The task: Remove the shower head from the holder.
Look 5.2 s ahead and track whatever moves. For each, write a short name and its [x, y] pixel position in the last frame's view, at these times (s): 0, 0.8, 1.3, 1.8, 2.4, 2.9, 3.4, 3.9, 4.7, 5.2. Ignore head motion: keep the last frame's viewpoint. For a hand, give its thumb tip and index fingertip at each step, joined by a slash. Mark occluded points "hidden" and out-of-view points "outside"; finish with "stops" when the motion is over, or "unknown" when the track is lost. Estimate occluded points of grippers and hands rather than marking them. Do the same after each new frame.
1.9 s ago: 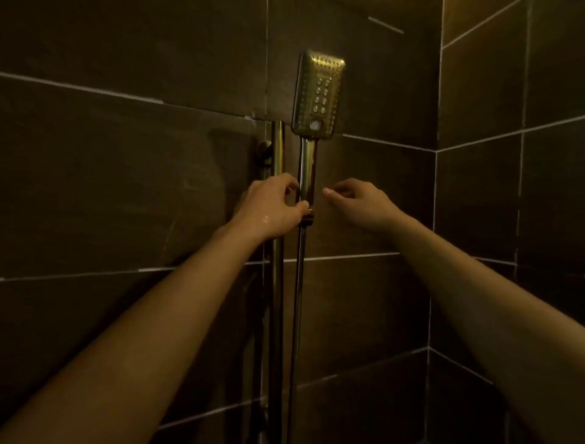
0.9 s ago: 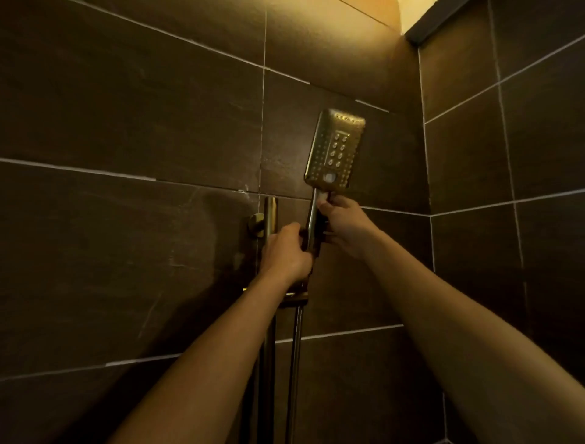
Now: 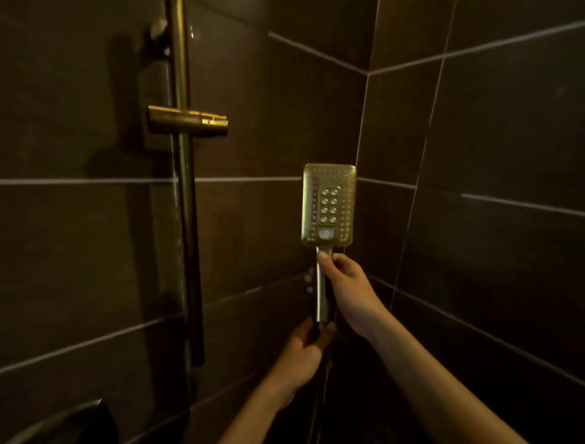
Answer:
rectangular metal shower head: [327, 226] [334, 354] [307, 346] [283, 339] [285, 338] [313, 330] [302, 331] [300, 332] [330, 345] [319, 351]
metal shower hose: [318, 398] outside outside outside outside outside outside outside outside outside
left hand: [333, 327]/[333, 320] outside outside/[308, 443] outside/[297, 438] [314, 430]/[298, 420] [310, 415]/[299, 419] [314, 421]/[296, 421] [316, 423]/[294, 421] outside/[299, 437] [331, 440]/[310, 440]
right hand: [320, 255]/[312, 263] [285, 371]/[286, 388] [300, 379]/[291, 367] [306, 370]/[286, 372] [295, 373]/[277, 361] [291, 360]/[289, 346] [311, 352]/[291, 357] [287, 367]/[291, 362] [317, 371]/[300, 359] [312, 375]/[294, 370]

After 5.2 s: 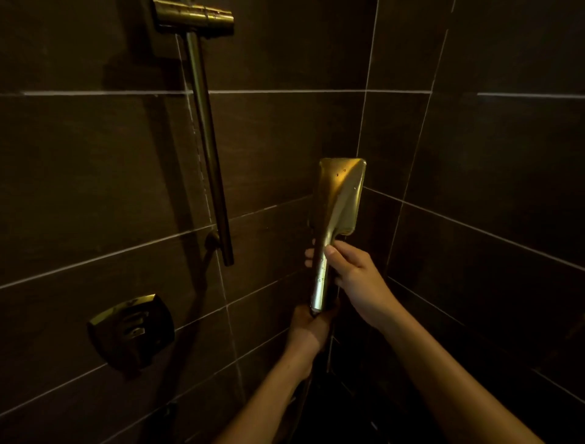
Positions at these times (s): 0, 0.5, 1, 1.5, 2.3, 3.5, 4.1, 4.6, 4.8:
rectangular metal shower head: [334, 219] [316, 219] [307, 221] [299, 219] [315, 220] [332, 209] [328, 213] [319, 206] [336, 201]
metal shower hose: [304, 398] [308, 403] [306, 407] [298, 409] [295, 409] [297, 407] [310, 401] [297, 393] [289, 390]
left hand: [344, 298]/[327, 304] [337, 307]/[324, 307] [338, 314]/[326, 309] [327, 308]/[310, 316] [326, 305]/[320, 311] [331, 301]/[319, 306] [343, 319]/[328, 331] [342, 307]/[332, 312] [336, 303]/[333, 316]
right hand: [328, 246]/[312, 244] [321, 245]/[303, 250] [318, 241]/[301, 243] [313, 255]/[300, 247] [310, 255]/[295, 253] [305, 248]/[303, 235] [312, 256]/[292, 238] [322, 239]/[307, 226] [324, 222]/[317, 221]

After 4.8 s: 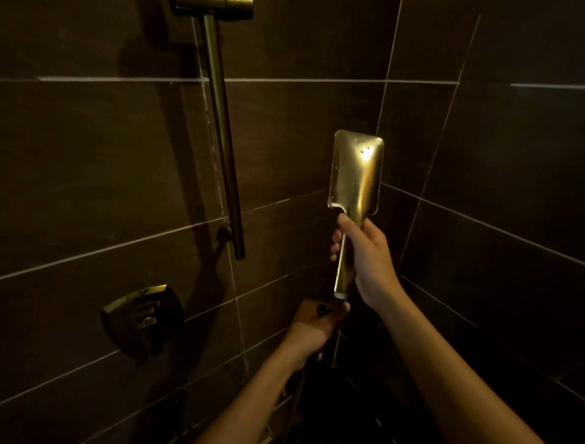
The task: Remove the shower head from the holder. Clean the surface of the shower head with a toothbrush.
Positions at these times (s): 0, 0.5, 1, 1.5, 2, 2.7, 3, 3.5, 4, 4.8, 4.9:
rectangular metal shower head: [355, 197] [357, 198] [369, 159] [362, 119] [358, 123] [371, 150] [381, 160] [402, 174] [448, 175] [575, 287] [574, 295]
metal shower hose: [300, 389] [296, 347] [298, 263] [296, 161] [252, 111] [248, 140] [251, 152] [254, 167] [260, 250] stops
left hand: [351, 302]/[347, 316] [330, 275]/[329, 274] [324, 203]/[312, 208] [313, 73]/[304, 65] outside outside outside [260, 15]/outside [398, 222]/[388, 212] [572, 360]/[570, 339] [581, 366]/[574, 346]
right hand: [342, 218]/[334, 217] [350, 221]/[359, 225] [365, 176]/[359, 191] [352, 134]/[346, 146] [349, 141]/[343, 138] [356, 168]/[354, 161] [366, 178]/[364, 171] [384, 192]/[378, 186] [431, 198]/[419, 196] outside outside

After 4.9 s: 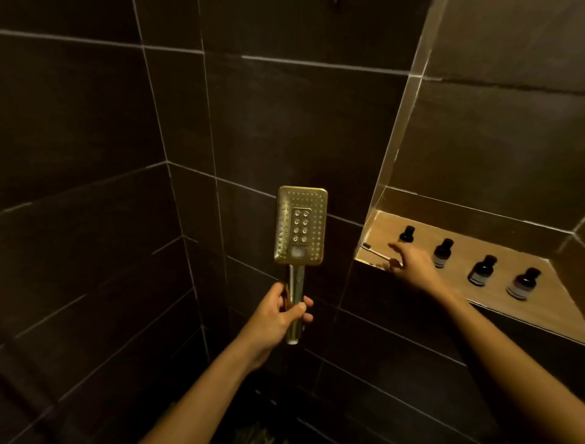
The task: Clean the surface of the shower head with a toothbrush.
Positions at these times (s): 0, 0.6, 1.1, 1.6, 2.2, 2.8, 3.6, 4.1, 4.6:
rectangular metal shower head: [299, 245] [261, 275] [140, 325] [74, 370] [79, 376] [88, 370] [92, 373] [89, 378] [86, 386]
white toothbrush: [388, 259] [379, 261] [181, 305] [87, 382] [97, 361] [114, 336] [125, 333] [119, 359] [124, 372]
left hand: [304, 304]/[303, 288] [262, 336]/[263, 314] [141, 372]/[146, 367] [60, 414]/[68, 426] [58, 422]/[64, 433] [67, 413]/[74, 424] [74, 416]/[80, 427] [70, 422]/[77, 434] [68, 429]/outside
right hand: [389, 265]/[389, 244] [382, 271]/[380, 268] [196, 318]/[184, 319] [93, 385]/[102, 391] [110, 361]/[114, 372] [124, 343]/[130, 355] [133, 338]/[144, 350] [128, 362]/[134, 373] [137, 371]/[146, 381]

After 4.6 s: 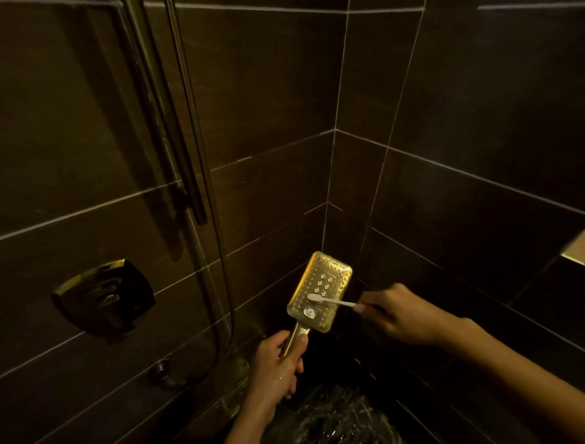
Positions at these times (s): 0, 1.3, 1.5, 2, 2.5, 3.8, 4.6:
white toothbrush: [348, 304] [373, 284] [367, 304] [359, 319] [367, 298] [364, 278] [345, 295]
right hand: [357, 306]/[361, 316] [378, 289]/[379, 301] [369, 306]/[373, 319] [362, 321]/[365, 332] [372, 301]/[371, 309] [370, 285]/[369, 293] [350, 296]/[352, 303]

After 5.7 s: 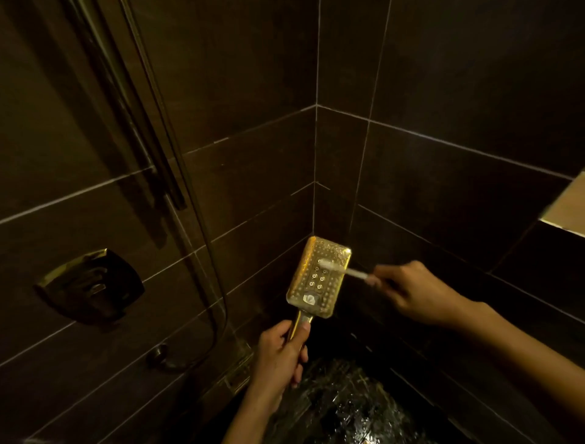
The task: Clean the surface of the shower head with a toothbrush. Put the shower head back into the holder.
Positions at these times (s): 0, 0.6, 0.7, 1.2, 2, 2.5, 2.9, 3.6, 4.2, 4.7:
rectangular metal shower head: [314, 292] [360, 286] [366, 286] [427, 268] [464, 264] [435, 229] [372, 177] outside outside outside
metal shower hose: [195, 197] [195, 197] [195, 197] [195, 197] [195, 197] [195, 197] [195, 197] [195, 197] [177, 129] [171, 112]
white toothbrush: [359, 275] [442, 304] [456, 317] outside outside outside outside hidden hidden hidden
left hand: [308, 322]/[310, 339] [360, 320]/[362, 333] [368, 318]/[370, 331] [430, 298]/[434, 308] [464, 293]/[472, 304] [433, 273]/[440, 275] [375, 236]/[374, 239] [215, 90]/[220, 93] outside outside
right hand: [369, 279]/[371, 288] [424, 310]/[428, 323] [433, 323]/[438, 337] outside outside [446, 258]/[433, 259] [365, 203]/[360, 206] [212, 47]/[207, 41] outside outside

